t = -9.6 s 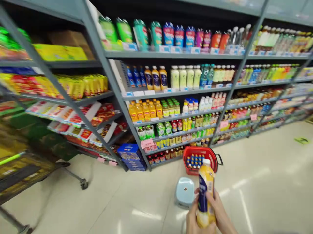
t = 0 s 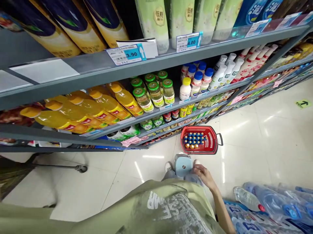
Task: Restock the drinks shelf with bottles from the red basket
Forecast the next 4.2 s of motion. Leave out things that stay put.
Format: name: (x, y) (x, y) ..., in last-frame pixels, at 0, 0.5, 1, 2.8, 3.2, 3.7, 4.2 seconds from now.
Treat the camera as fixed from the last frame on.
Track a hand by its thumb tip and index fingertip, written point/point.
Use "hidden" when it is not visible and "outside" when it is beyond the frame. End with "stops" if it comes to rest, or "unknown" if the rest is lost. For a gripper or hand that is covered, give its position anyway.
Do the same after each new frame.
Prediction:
blue coffee bottle with gold cap: hidden hidden hidden (207, 150) (197, 161) (196, 187) (195, 184)
right hand: (195, 168)/(194, 166) (220, 156)/(219, 156) (210, 142)/(213, 136) (209, 153)/(208, 152) (208, 152)/(205, 142) (199, 167)/(202, 158) (192, 164)/(198, 156)

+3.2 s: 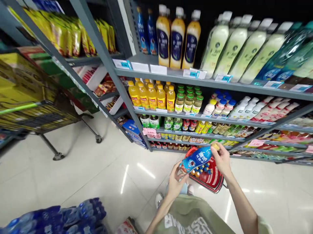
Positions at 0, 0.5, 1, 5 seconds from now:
left hand: (189, 176)/(183, 162) (171, 176)/(183, 173) (176, 172)/(187, 172) unknown
right hand: (210, 147)/(210, 145) (202, 136)/(205, 140) (199, 132)/(203, 135) (225, 178)/(225, 178)

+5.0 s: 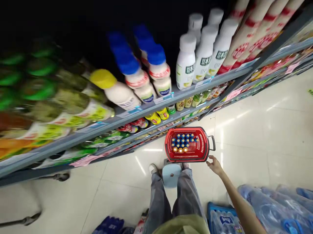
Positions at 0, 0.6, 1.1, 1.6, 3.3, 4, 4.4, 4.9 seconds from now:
blue coffee bottle with gold cap: (197, 140) (197, 140) (196, 142) (193, 151) hidden outside outside outside
blue coffee bottle with gold cap: hidden hidden hidden hidden (209, 168) outside outside outside
right hand: (208, 161)/(208, 157) (198, 144)/(199, 139) (198, 144)/(198, 143) (194, 159)/(193, 157) (218, 174)/(229, 173) (184, 205)/(184, 205) outside/(184, 227) outside

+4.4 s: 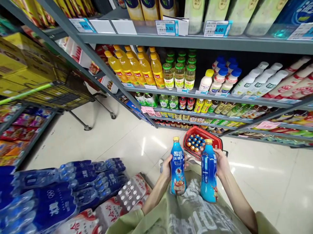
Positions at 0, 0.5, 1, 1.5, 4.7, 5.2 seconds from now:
blue coffee bottle with gold cap: (178, 166) (177, 167) (186, 171) (189, 171) hidden hidden
blue coffee bottle with gold cap: (208, 171) (212, 173) (220, 174) (224, 176) hidden outside
left hand: (172, 155)/(183, 150) (172, 155)/(183, 155) (190, 165)/(183, 152) (186, 162)/(190, 152) unknown
right hand: (211, 149)/(204, 146) (211, 152)/(208, 149) (221, 163)/(211, 160) (219, 148)/(211, 149) unknown

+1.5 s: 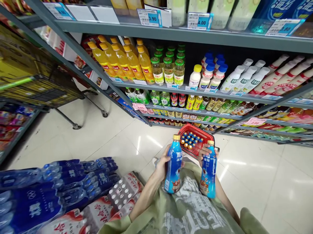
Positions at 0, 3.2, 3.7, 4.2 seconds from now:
blue coffee bottle with gold cap: (174, 165) hidden hidden (88, 137)
blue coffee bottle with gold cap: (209, 170) hidden outside outside

